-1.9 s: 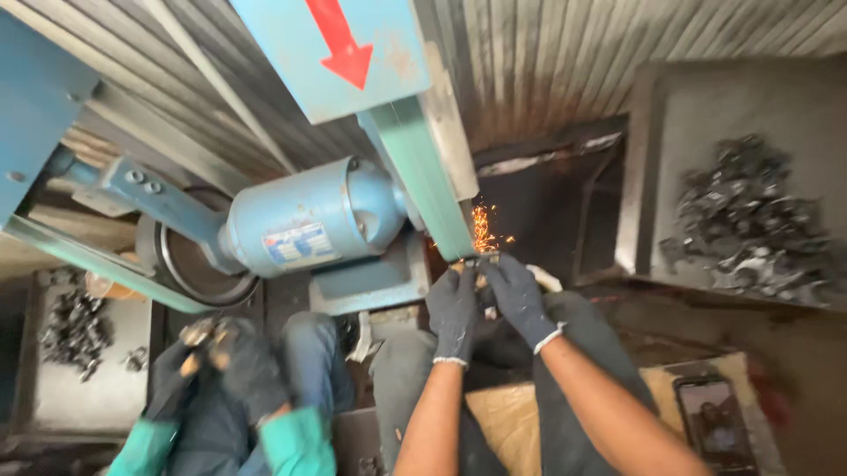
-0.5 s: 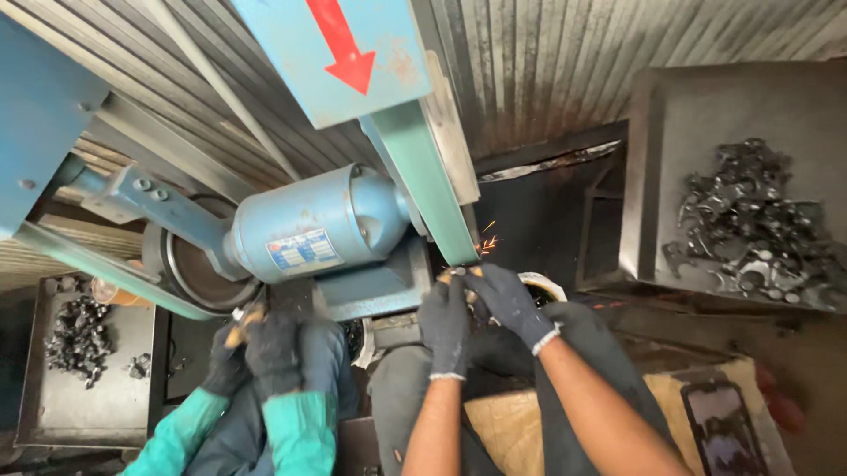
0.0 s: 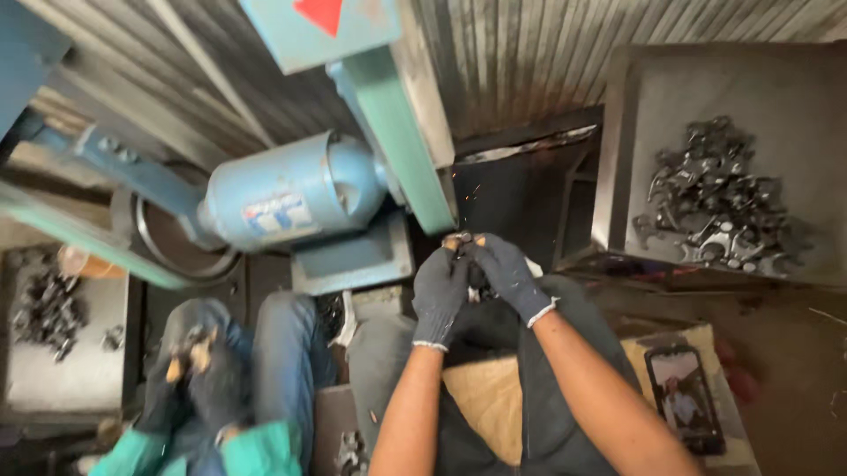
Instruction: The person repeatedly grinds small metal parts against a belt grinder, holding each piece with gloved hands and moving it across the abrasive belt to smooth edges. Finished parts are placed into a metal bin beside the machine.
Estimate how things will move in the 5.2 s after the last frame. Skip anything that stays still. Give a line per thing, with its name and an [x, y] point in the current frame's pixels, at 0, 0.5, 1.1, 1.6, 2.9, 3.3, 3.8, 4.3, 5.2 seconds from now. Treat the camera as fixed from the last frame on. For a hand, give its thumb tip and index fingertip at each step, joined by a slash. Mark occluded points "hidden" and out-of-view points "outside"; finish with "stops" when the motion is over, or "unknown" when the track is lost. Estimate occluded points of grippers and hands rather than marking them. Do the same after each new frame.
small forked metal part: [464, 242] [451, 260] [462, 249] [477, 233] [467, 253] [451, 245] [460, 252] [467, 251] [490, 263]
left hand: [464, 254]/[457, 246] [448, 260]/[443, 273] [462, 256]/[455, 263] [470, 242]/[467, 250] [458, 266]/[460, 264] [443, 244]/[453, 265] [453, 261]/[465, 269] [457, 261]/[463, 265] [474, 285]/[461, 267]
right hand: [474, 247]/[470, 246] [462, 260]/[465, 262] [478, 246]/[474, 242] [484, 241]/[487, 223] [470, 275]/[459, 248] [451, 250]/[441, 243] [458, 270]/[449, 257] [469, 273]/[465, 249] [538, 227]/[543, 211]

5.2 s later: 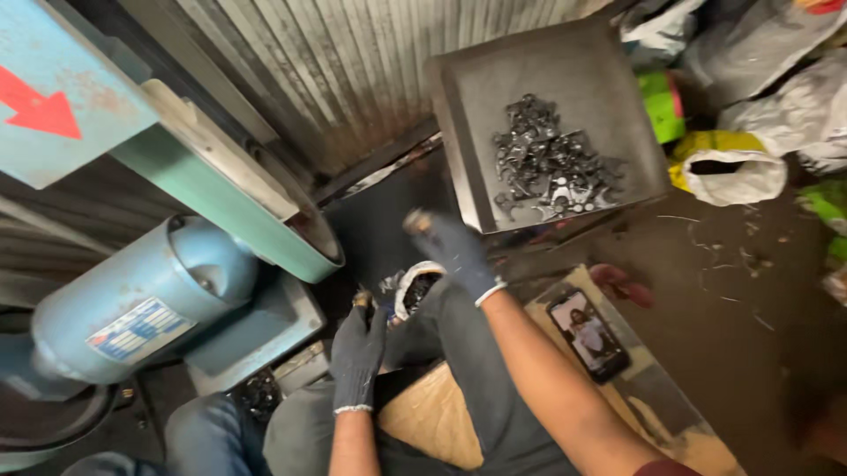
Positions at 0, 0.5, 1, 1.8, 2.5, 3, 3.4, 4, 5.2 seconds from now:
small forked metal part: hidden [442, 204] [360, 295] [357, 273] [356, 283] [332, 315] hidden hidden hidden
small forked metal part: hidden hidden hidden hidden hidden hidden hidden [553, 171] [336, 285]
left hand: [382, 309]/[365, 297] [408, 296]/[385, 266] [364, 313]/[339, 289] [352, 279]/[359, 294] [346, 294]/[344, 294] [319, 354]/[304, 345] [278, 403]/[260, 392] [306, 407]/[281, 388] [335, 297]/[336, 309]
right hand: [415, 235]/[414, 219] [443, 248]/[441, 222] [376, 301]/[372, 301] [365, 270]/[360, 272] [373, 291]/[364, 290] [402, 245]/[390, 242] [528, 203]/[539, 193] [530, 171]/[547, 151] [348, 289]/[340, 284]

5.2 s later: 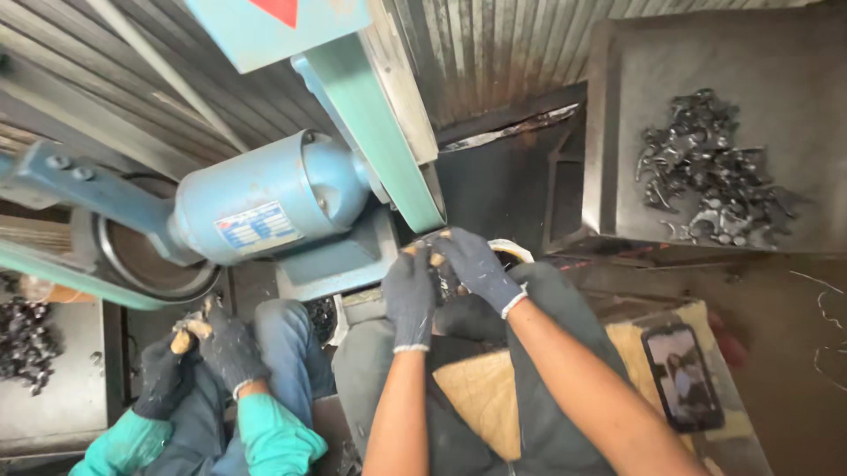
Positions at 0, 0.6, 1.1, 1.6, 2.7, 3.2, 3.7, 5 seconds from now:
small forked metal part: [429, 241] [465, 246] [468, 222] [437, 234] [452, 250] [443, 264] [439, 253] [460, 252]
left hand: [425, 252]/[421, 263] [453, 253]/[445, 259] [460, 232]/[458, 234] [430, 247]/[429, 248] [444, 266]/[440, 253] [427, 264]/[430, 255] [436, 258]/[433, 258] [449, 255]/[448, 253]
right hand: [441, 249]/[433, 242] [475, 255]/[473, 245] [475, 230]/[473, 219] [449, 246]/[448, 243] [459, 259]/[459, 247] [444, 281]/[457, 267] [450, 256]/[452, 251] [463, 273]/[463, 234]

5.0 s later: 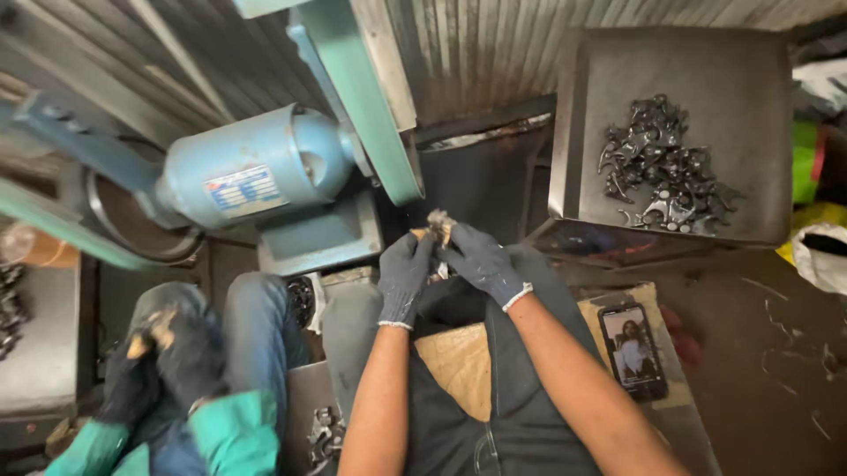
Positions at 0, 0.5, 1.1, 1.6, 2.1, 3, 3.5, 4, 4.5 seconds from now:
small forked metal part: [437, 233] [421, 232] [425, 210] [411, 207] [420, 218] [442, 216] [435, 205] hidden hidden
left hand: [427, 235]/[426, 234] [416, 241]/[425, 242] [428, 224]/[433, 227] [415, 207]/[419, 216] [415, 232]/[428, 237] [434, 237]/[437, 244] [426, 225]/[431, 219] [451, 261]/[443, 249] [462, 288]/[447, 282]
right hand: [439, 251]/[441, 215] [424, 255]/[412, 235] [441, 236]/[426, 218] [418, 229]/[403, 222] [424, 229]/[412, 226] [446, 220]/[443, 203] [437, 189]/[433, 189] [601, 281]/[623, 246] [624, 225]/[647, 201]

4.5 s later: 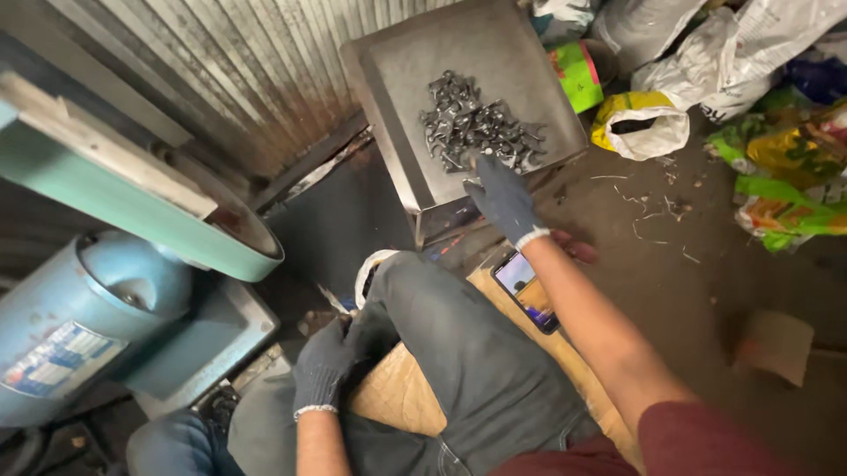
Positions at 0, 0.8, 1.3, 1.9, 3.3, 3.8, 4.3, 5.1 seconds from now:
small forked metal part: hidden [363, 284] [346, 318] [341, 312] [316, 251] [296, 278] [307, 283] [301, 285]
left hand: [362, 315]/[349, 316] [359, 315]/[331, 277] [346, 327]/[338, 300] [328, 317]/[338, 310] [304, 266]/[304, 262] [288, 283]/[301, 298] [303, 291]/[302, 307] [292, 292]/[287, 283]
right hand: [468, 187]/[475, 159] [387, 266]/[386, 260] [364, 315]/[351, 304] [352, 323]/[346, 305] [332, 261]/[326, 255] [309, 273]/[305, 273] [323, 288]/[320, 280] [315, 288]/[312, 280]

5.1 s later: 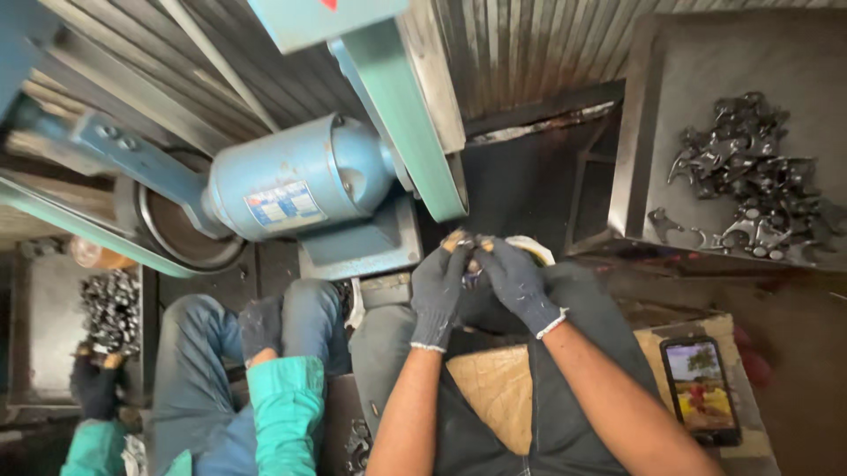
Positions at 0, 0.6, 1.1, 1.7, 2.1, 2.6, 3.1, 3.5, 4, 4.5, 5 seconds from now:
small forked metal part: [470, 243] [477, 222] [467, 247] [468, 229] [483, 223] [483, 251] [462, 239] [471, 236] [464, 232] [466, 231] [478, 237]
left hand: [461, 247]/[459, 235] [474, 230]/[468, 232] [454, 247]/[453, 245] [462, 236]/[460, 246] [477, 223]/[477, 238] [471, 252]/[469, 249] [455, 245]/[468, 248] [463, 243]/[472, 250] [457, 231]/[461, 241] [464, 247]/[462, 245] [471, 251]/[473, 255]
right hand: [479, 253]/[479, 243] [484, 224]/[483, 230] [480, 247]/[475, 248] [482, 231]/[477, 231] [493, 214]/[491, 218] [480, 273]/[481, 234] [457, 249]/[447, 242] [469, 245]/[463, 233] [461, 238]/[453, 224] [462, 248]/[451, 237] [479, 248]/[476, 226]

